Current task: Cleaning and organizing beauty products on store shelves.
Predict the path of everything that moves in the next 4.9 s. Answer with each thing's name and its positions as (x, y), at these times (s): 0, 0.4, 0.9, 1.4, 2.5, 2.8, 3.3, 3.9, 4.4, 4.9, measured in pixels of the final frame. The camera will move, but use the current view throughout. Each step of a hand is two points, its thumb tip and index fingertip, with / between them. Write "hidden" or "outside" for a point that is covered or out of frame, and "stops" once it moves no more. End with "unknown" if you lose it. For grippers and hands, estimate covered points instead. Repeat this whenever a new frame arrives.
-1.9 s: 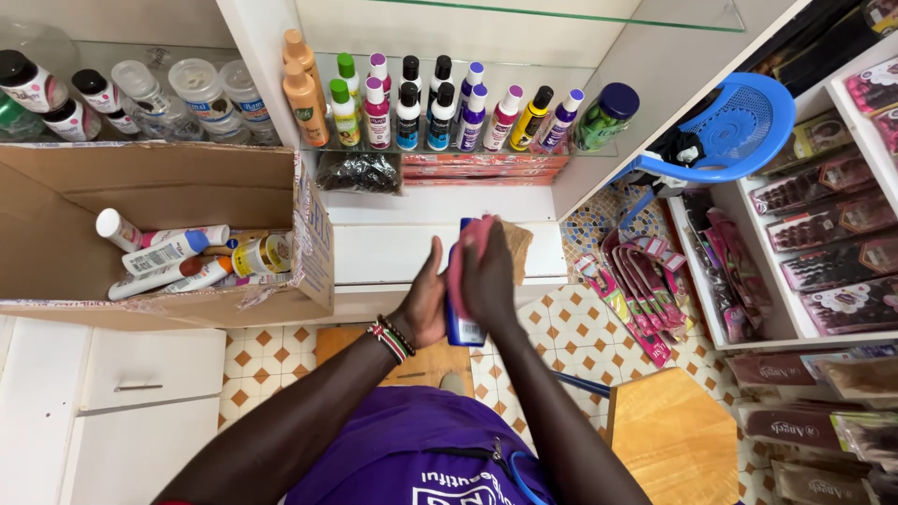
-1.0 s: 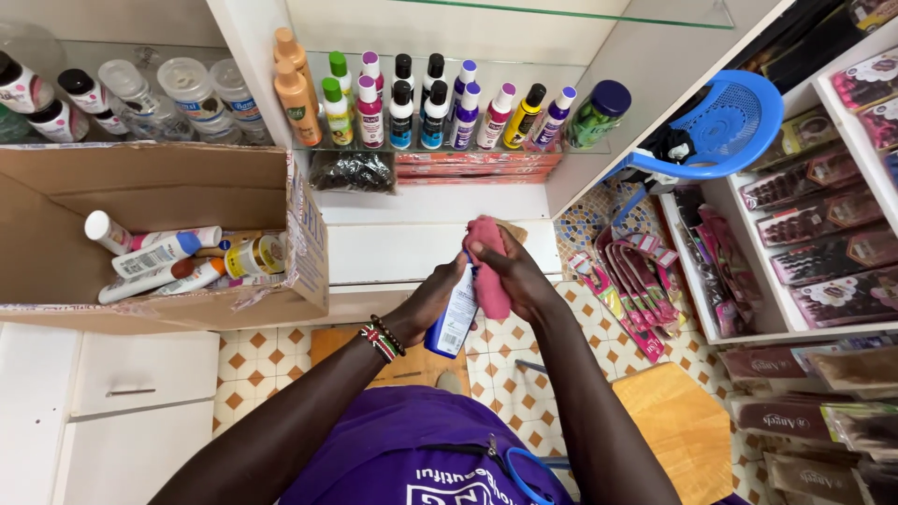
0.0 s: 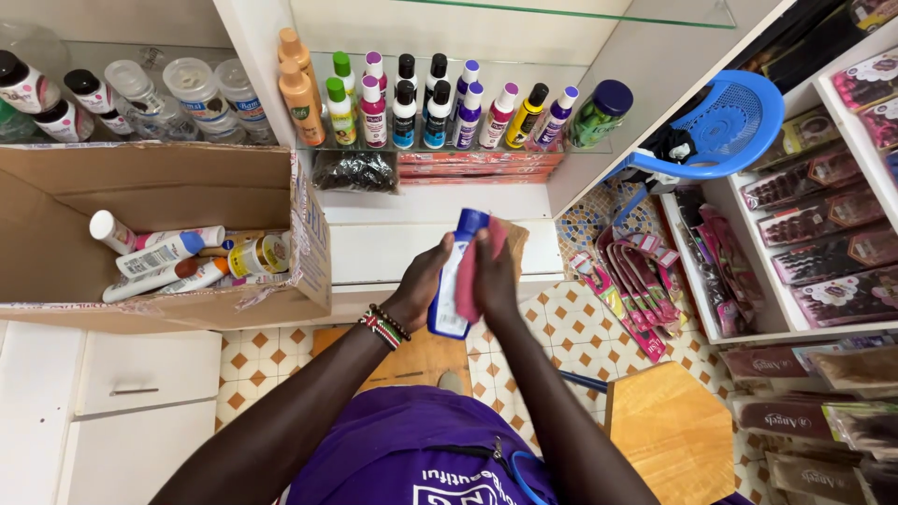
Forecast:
blue Zoe lotion bottle: (456, 276) (450, 250) (446, 243) (419, 266) (408, 260) (393, 316) (418, 330) (411, 260) (403, 306) (406, 292)
pink cleaning cloth: (474, 274) (442, 306) (431, 304) (426, 297) (383, 309) (423, 278) (428, 272) (415, 296) (419, 276) (429, 267)
left hand: (444, 232)/(473, 236) (438, 227)/(452, 223) (429, 228)/(463, 239) (404, 240)/(435, 253) (367, 252)/(417, 258) (385, 269)/(421, 279) (413, 268)/(433, 287) (400, 244)/(434, 250) (392, 284)/(413, 280) (386, 265)/(404, 283)
right hand: (480, 232)/(484, 231) (461, 263)/(473, 247) (441, 271)/(473, 251) (419, 305)/(418, 257) (387, 275)/(432, 253) (413, 247)/(417, 236) (426, 245)/(421, 247) (412, 268)/(417, 248) (412, 251)/(410, 254) (435, 251)/(437, 258)

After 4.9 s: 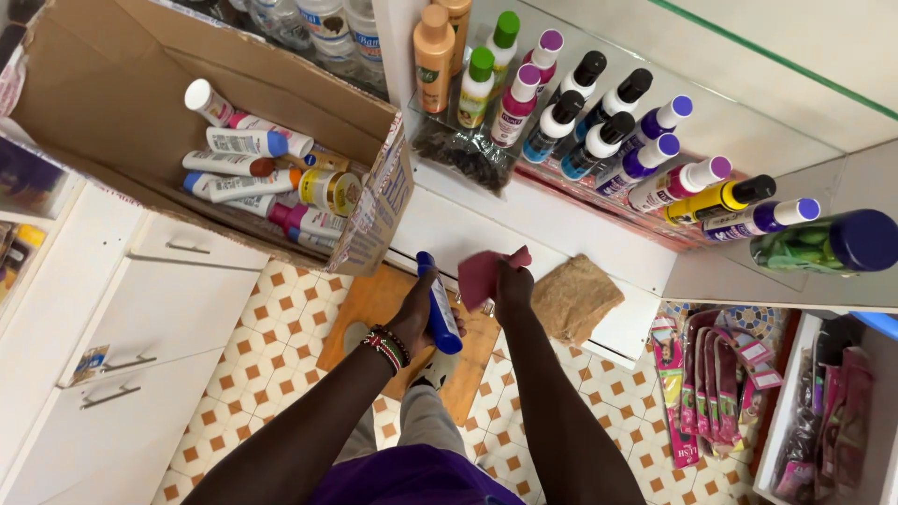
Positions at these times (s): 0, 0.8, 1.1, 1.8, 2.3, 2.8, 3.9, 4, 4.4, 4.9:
blue Zoe lotion bottle: (438, 304) (522, 262) (625, 233) hidden hidden hidden hidden hidden hidden hidden
pink cleaning cloth: (484, 275) (430, 312) (430, 312) (430, 312) hidden hidden hidden hidden hidden hidden
left hand: (429, 269)/(443, 289) (514, 244)/(532, 233) (599, 224)/(628, 178) unknown
right hand: (501, 260)/(500, 267) (563, 286)/(531, 269) (580, 311)/(607, 279) unknown

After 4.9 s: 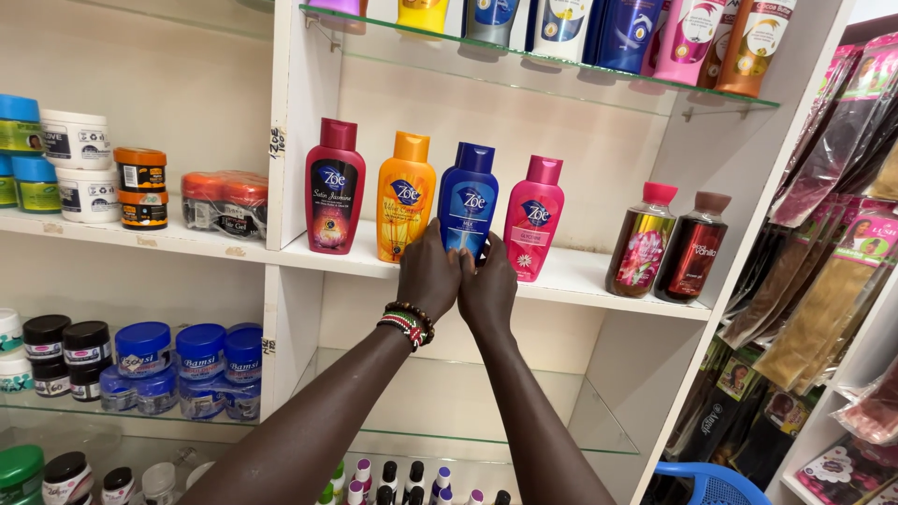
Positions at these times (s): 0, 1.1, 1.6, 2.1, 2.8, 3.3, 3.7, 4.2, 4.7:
left hand: (452, 251)/(434, 222) (467, 255)/(435, 218) (452, 249)/(437, 219) (447, 256)/(436, 224) (452, 257)/(432, 221) (455, 257)/(433, 225) (452, 256)/(431, 225) (455, 258)/(434, 228) (455, 273)/(432, 233)
right hand: (464, 251)/(488, 233) (468, 252)/(489, 233) (472, 254)/(492, 235) (469, 257)/(490, 238) (499, 264)/(557, 241) (497, 265)/(552, 246) (498, 267)/(552, 248) (492, 273)/(543, 257) (469, 285)/(477, 281)

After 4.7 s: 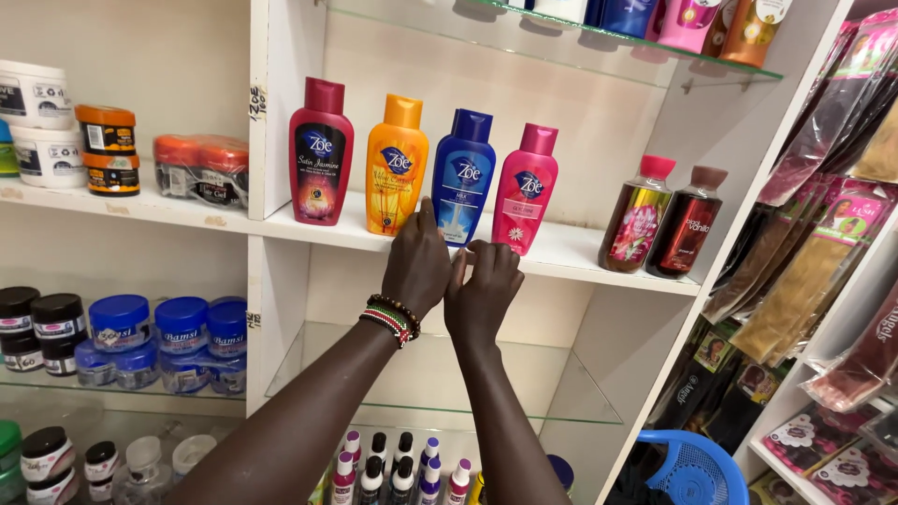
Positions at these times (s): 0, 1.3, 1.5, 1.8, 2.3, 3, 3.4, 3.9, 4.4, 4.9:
left hand: (446, 241)/(422, 199) outside/(280, 462) outside/(219, 500) outside outside outside outside outside outside outside
right hand: (460, 253)/(469, 248) (282, 491)/(282, 473) outside outside outside outside outside outside outside/(168, 504) outside

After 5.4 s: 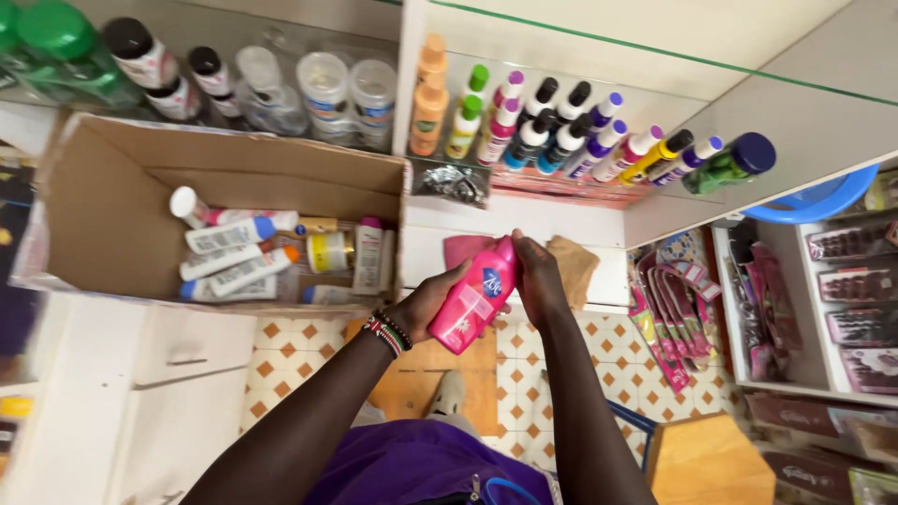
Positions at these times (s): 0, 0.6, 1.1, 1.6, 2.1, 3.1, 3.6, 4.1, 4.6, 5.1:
pink cleaning cloth: (463, 251) (463, 251) (471, 260) (536, 255) (583, 289) (640, 278) (647, 303) (636, 282) (620, 283) (616, 285)
pink Zoe lotion bottle: (474, 296) (502, 314) (497, 298) (516, 299) (529, 330) (569, 334) (591, 344) (587, 324) (577, 345) (576, 347)
left hand: (467, 260)/(503, 282) (481, 293)/(508, 301) (474, 284)/(499, 286) (494, 284)/(521, 289) (538, 295)/(563, 300) (567, 274)/(602, 277) (589, 299)/(608, 302) (585, 275)/(609, 274) (560, 296)/(590, 305) (569, 295)/(597, 310)
right hand: (522, 235)/(503, 246) (514, 274)/(509, 274) (475, 270)/(478, 262) (545, 267)/(536, 264) (532, 315)/(558, 275) (585, 283)/(618, 249) (625, 274)/(611, 254) (608, 273)/(624, 245) (591, 273)/(599, 258) (591, 277)/(589, 261)

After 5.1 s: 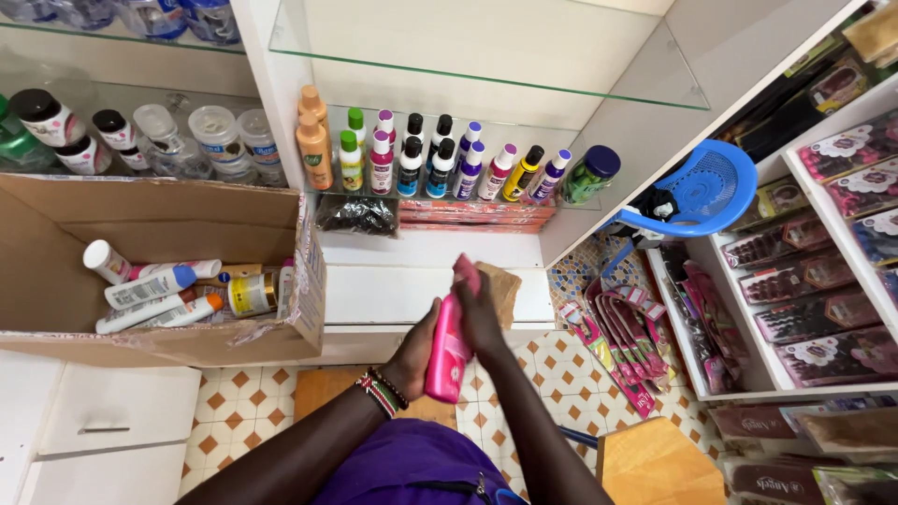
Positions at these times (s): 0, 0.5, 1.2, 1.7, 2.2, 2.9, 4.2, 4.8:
pink cleaning cloth: (466, 276) (467, 267) (489, 295) (422, 327) (427, 318) (509, 318) (453, 299) (478, 289)
pink Zoe lotion bottle: (448, 348) (441, 332) (452, 349) (446, 280) (443, 276) (453, 341) (454, 285) (452, 309)
left hand: (437, 298)/(473, 314) (434, 284)/(465, 287) (462, 296)/(459, 306) (430, 273)/(449, 260) (421, 273)/(456, 272) (449, 296)/(483, 312) (434, 276)/(469, 277) (438, 277)/(479, 278)
right hand: (458, 280)/(463, 269) (457, 272)/(471, 260) (494, 260)/(479, 271) (416, 311)/(463, 278) (417, 311)/(461, 281) (505, 291)/(488, 293) (449, 298)/(492, 273) (474, 276)/(468, 278)

